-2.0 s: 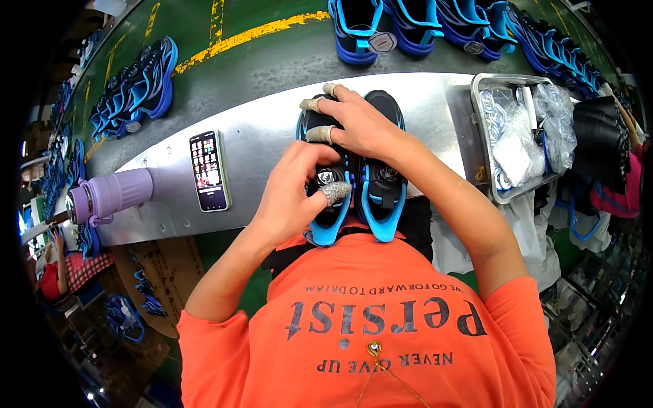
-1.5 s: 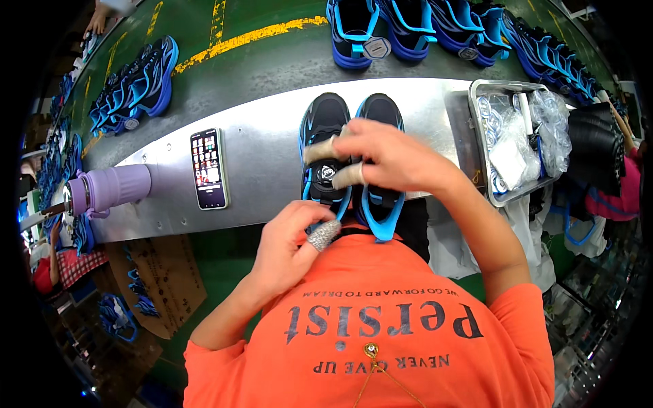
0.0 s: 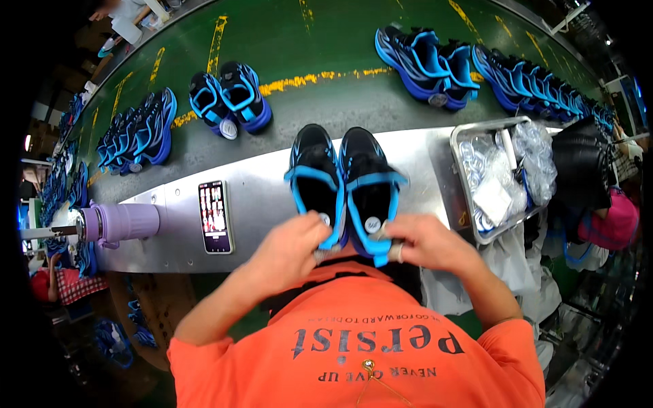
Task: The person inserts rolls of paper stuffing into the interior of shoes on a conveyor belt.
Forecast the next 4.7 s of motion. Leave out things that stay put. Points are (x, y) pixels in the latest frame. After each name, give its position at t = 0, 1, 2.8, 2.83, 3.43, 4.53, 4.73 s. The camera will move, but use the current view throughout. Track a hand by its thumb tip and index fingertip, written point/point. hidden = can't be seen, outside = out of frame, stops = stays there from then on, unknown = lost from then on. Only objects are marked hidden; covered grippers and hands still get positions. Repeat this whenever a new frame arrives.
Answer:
black and blue sneaker: (315, 186) (322, 205) (338, 202) (338, 202) (340, 200) (344, 198) (346, 198)
black and blue sneaker: (368, 191) (383, 207) (393, 204) (393, 203) (394, 202) (403, 199) (403, 198)
left hand: (332, 246)/(327, 232) (342, 254)/(343, 229) (345, 213)/(345, 198) (346, 213)/(346, 198) (346, 217)/(350, 194) stops
right hand: (389, 247)/(379, 231) (384, 250)/(373, 223) (393, 236)/(383, 219) (395, 235)/(386, 217) (394, 229)/(388, 206) (398, 222)/(397, 197) (397, 221)/(398, 202)

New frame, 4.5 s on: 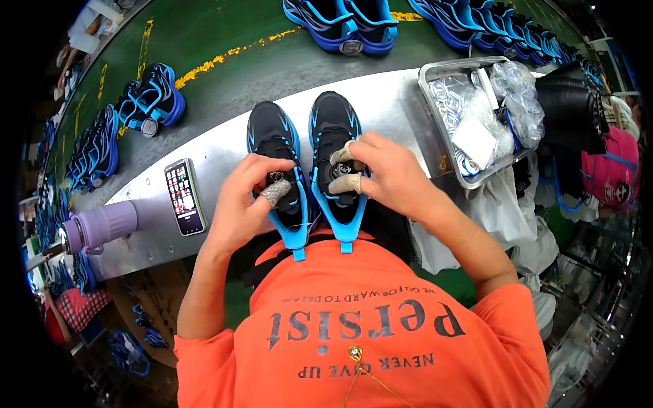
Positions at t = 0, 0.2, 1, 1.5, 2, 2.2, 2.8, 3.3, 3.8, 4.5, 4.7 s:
black and blue sneaker: (278, 171) (279, 170) (283, 167) (286, 160) (286, 160) (286, 160) (291, 161) (294, 160) (298, 155) (304, 153) (304, 155)
black and blue sneaker: (338, 163) (340, 163) (342, 159) (344, 155) (348, 154) (349, 153) (341, 145) stops
left hand: (279, 193)/(284, 167) (281, 193)/(285, 166) (292, 183)/(292, 158) (342, 218)/(350, 204) (349, 193)/(360, 193) (351, 193)/(362, 194) (300, 175)/(300, 153) (298, 181)/(299, 159) (298, 190)/(313, 188) (308, 187)/(324, 182) (312, 186)/(326, 180)
right hand: (339, 191)/(334, 161) (338, 190)/(337, 167) (344, 190)/(339, 163) (345, 186)/(340, 158) (353, 179)/(342, 158) (348, 175)/(341, 159) (324, 138)/(313, 112) (291, 127)/(281, 112) (311, 173)/(295, 154) (311, 171)/(302, 159) (307, 166)/(299, 152)

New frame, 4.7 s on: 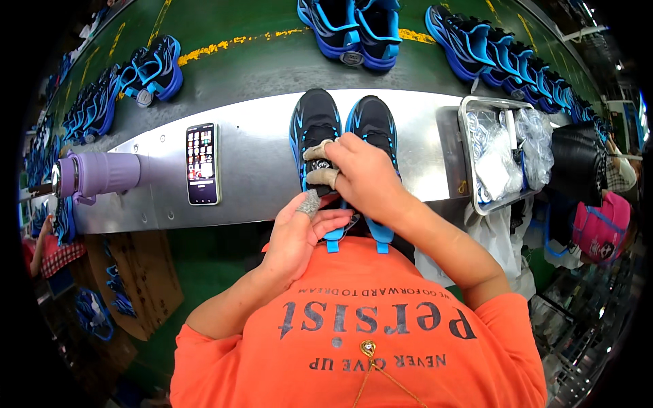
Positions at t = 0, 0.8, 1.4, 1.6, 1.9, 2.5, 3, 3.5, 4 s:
black and blue sneaker: (319, 161) (212, 39) (209, 48) stops
black and blue sneaker: (373, 163) (257, 30) (261, 38) stops
black and blue sneaker: (331, 28) (331, 28) (321, 37) (340, 128) (347, 165) (348, 162) (343, 159) (348, 159) (354, 160)
black and blue sneaker: (379, 34) (379, 34) (403, 115) (404, 152) (408, 163) (407, 168) (407, 165) (412, 166) (416, 167)
left hand: (321, 197)/(336, 192) (251, 33)/(243, 32) (339, 76)/(332, 65) (346, 180)/(339, 168) (337, 218)/(329, 185) (335, 191)/(361, 166) (350, 196)/(359, 185) (340, 191)/(362, 159) (352, 172)/(358, 153)
right hand: (320, 174)/(315, 157) (393, 68)/(394, 47) (397, 167)/(394, 149) (401, 221)/(396, 202) (408, 169)/(411, 144) (405, 174)/(405, 149) (400, 202)/(392, 169) (418, 191)/(412, 158) (417, 181)/(415, 164)

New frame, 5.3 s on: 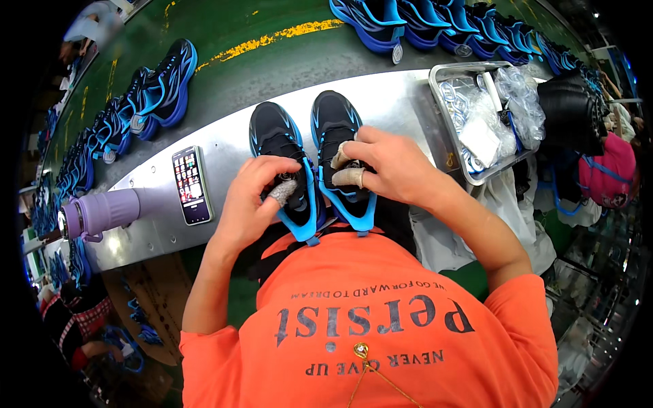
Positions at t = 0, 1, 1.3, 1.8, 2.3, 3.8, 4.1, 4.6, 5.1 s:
black and blue sneaker: (284, 168) (285, 163) (285, 163) (285, 163) (292, 165) (294, 158) (294, 156) (241, 110) (192, 70)
black and blue sneaker: (342, 161) (345, 157) (347, 156) (349, 156) (349, 152) (349, 152) (349, 152) (300, 110) (224, 52)
black and blue sneaker: (369, 22) (369, 22) (369, 22) (369, 22) (369, 22) (369, 22) (369, 22) (369, 22) (324, 20)
black and blue sneaker: (418, 21) (418, 21) (418, 21) (418, 21) (418, 21) (418, 21) (418, 21) (418, 21) (372, 19)
left hand: (287, 188)/(294, 169) (342, 206)/(350, 193) (357, 197)/(368, 195) (359, 193)/(369, 190) (298, 182)/(300, 163) (303, 197)/(317, 190) (315, 200)/(322, 189) (264, 108)/(259, 115) (352, 54)/(344, 43)
right hand: (344, 185)/(338, 167) (356, 177)/(347, 157) (359, 175)/(347, 154) (359, 178)/(351, 155) (367, 146)/(358, 119) (304, 171)/(290, 156) (304, 169)/(288, 149) (390, 77)/(384, 63) (390, 48)/(391, 39)

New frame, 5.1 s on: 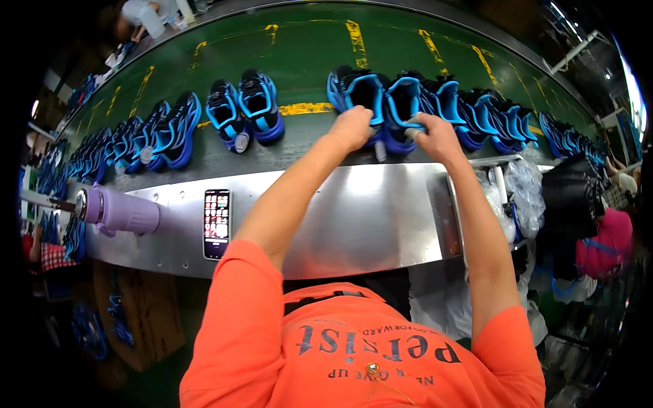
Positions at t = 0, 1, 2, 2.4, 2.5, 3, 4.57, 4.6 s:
black and blue sneaker: (357, 100) (329, 236) (338, 236) (345, 237) (346, 237) (337, 237) (356, 228) (357, 228)
black and blue sneaker: (402, 110) (377, 242) (383, 242) (388, 243) (389, 242) (383, 238) (397, 231) (396, 231)
left hand: (377, 136)/(371, 123) (326, 248)/(346, 227) (324, 253)/(346, 226) (334, 247)/(347, 225) (337, 238)/(348, 226) (351, 239)/(359, 226) (352, 241)/(363, 220) (353, 240)/(363, 218)
right hand: (413, 136)/(415, 127) (384, 242)/(374, 220) (390, 255)/(380, 234) (386, 255)/(380, 238) (385, 255)/(378, 244) (392, 245)/(382, 233) (398, 245)/(397, 227) (398, 244)/(397, 226)

